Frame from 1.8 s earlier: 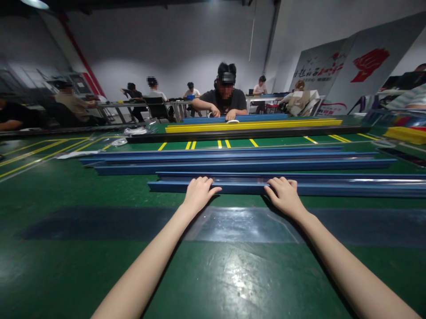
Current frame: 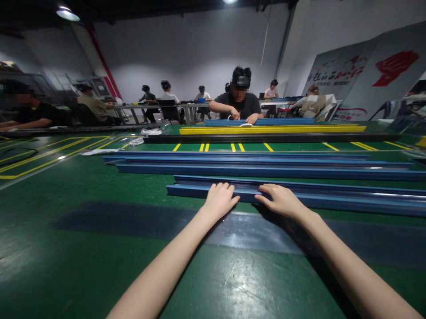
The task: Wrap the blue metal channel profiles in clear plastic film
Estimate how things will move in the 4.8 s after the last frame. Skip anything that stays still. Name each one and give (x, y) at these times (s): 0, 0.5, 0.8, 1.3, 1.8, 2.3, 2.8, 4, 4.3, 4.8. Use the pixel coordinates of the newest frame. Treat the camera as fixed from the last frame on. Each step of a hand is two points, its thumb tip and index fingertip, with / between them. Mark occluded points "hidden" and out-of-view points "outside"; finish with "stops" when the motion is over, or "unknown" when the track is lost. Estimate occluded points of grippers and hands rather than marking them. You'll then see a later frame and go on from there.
blue metal channel profile: (311, 196) (309, 196) (309, 196) (309, 196) (311, 196) (314, 196) (325, 196) stops
right hand: (255, 196)/(258, 197) (247, 196)/(249, 194) (247, 196)/(249, 193) (249, 196)/(250, 194) (255, 195)/(256, 196) (260, 195)/(261, 197) (276, 195)/(277, 198) (263, 198)/(264, 194) stops

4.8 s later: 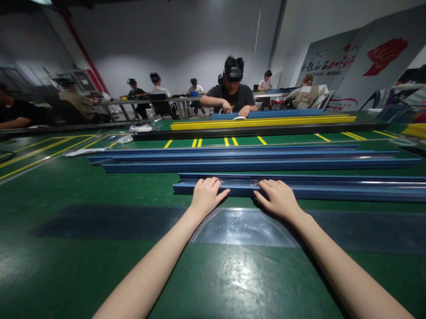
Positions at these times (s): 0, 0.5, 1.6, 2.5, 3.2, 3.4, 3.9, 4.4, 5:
blue metal channel profile: (316, 188) (316, 187) (316, 187) (315, 187) (314, 187) (314, 187) (314, 187) (307, 188) (297, 187)
left hand: (228, 191)/(221, 186) (229, 190)/(221, 187) (228, 190)/(220, 186) (229, 190)/(221, 186) (228, 190)/(221, 186) (229, 190)/(221, 186) (228, 190)/(221, 186) (219, 180)/(216, 186) (202, 180)/(208, 181)
right hand: (255, 192)/(257, 188) (255, 192)/(256, 187) (256, 192)/(256, 187) (255, 192)/(257, 188) (255, 192)/(257, 188) (255, 192)/(255, 186) (256, 192)/(254, 186) (247, 191)/(248, 188) (227, 190)/(235, 191)

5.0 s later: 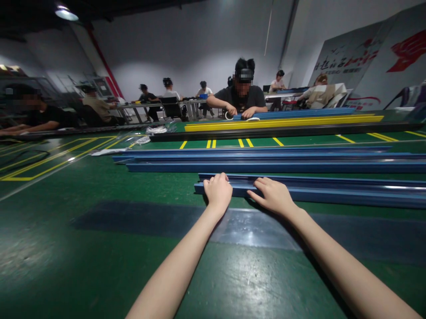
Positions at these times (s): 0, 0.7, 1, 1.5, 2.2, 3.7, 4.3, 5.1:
blue metal channel profile: (328, 191) (325, 191) (326, 191) (326, 192) (334, 191) (345, 192) (320, 189) (311, 189)
left hand: (222, 181)/(227, 182) (222, 192)/(220, 189) (220, 196)/(220, 190) (220, 194)/(218, 189) (244, 192)/(232, 188) (260, 193)/(251, 191) (241, 193)/(234, 186) (238, 190)/(236, 187)
right hand: (249, 191)/(256, 192) (248, 192)/(257, 193) (248, 191)/(257, 193) (248, 192)/(257, 194) (252, 193)/(255, 192) (284, 194)/(289, 194) (290, 191)/(297, 195) (292, 193)/(295, 192)

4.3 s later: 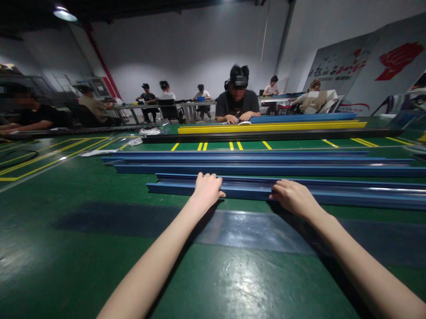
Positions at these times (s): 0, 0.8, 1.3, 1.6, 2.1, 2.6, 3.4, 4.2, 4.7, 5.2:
blue metal channel profile: (296, 191) (289, 191) (280, 189) (282, 187) (282, 184) (271, 179) (264, 172) (264, 170) (263, 174) (266, 173)
left hand: (225, 195)/(218, 188) (221, 192)/(220, 189) (201, 190)/(199, 187) (199, 185)/(199, 184) (225, 174)/(221, 171) (220, 170)/(221, 166) (217, 167)/(217, 164) (217, 165)/(215, 163) (218, 166)/(216, 165) (230, 156)/(226, 156)
right hand: (271, 193)/(277, 197) (273, 195)/(276, 194) (284, 192)/(288, 193) (280, 189)/(283, 191) (278, 186)/(279, 176) (269, 176)/(267, 165) (260, 166)/(267, 168) (261, 164)/(265, 166) (263, 166)/(266, 168) (265, 155)/(264, 154)

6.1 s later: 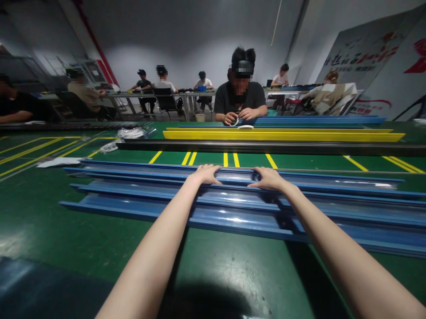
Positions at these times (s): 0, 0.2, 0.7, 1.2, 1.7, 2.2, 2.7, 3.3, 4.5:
blue metal channel profile: (228, 176) (227, 177) (239, 161) (244, 184) (234, 240) (228, 248) (221, 239) (215, 227) (205, 221)
left hand: (221, 185)/(222, 168) (221, 185)/(222, 168) (221, 174)/(222, 148) (215, 212)/(220, 166) (193, 284)/(206, 220) (194, 284)/(205, 227) (195, 240)/(191, 226) (186, 223)/(191, 214) (185, 215)/(188, 211)
right hand: (249, 185)/(251, 171) (248, 185)/(248, 170) (257, 169)/(260, 148) (274, 209)/(282, 176) (254, 283)/(263, 239) (246, 288)/(256, 246) (242, 274)/(260, 244) (239, 254)/(256, 229) (232, 250)/(250, 224)

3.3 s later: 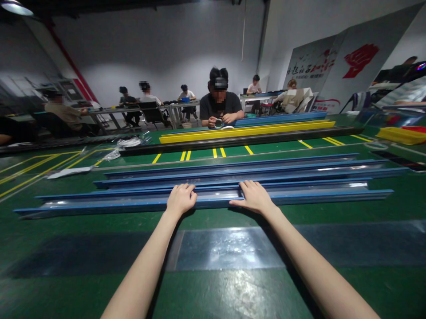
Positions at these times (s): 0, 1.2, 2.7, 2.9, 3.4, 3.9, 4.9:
blue metal channel profile: (213, 197) (205, 196) (179, 201) (177, 201) (161, 201) (148, 202) (145, 199)
left hand: (193, 192)/(194, 189) (191, 187)/(192, 187) (200, 185)/(199, 192) (207, 184)/(206, 189) (226, 193)/(224, 192) (203, 183)/(204, 190) (223, 191)/(220, 185)
right hand: (230, 202)/(240, 189) (225, 202)/(236, 187) (265, 203)/(269, 189) (260, 202)/(266, 189) (234, 204)/(242, 188) (265, 202)/(272, 186) (261, 195)/(266, 182)

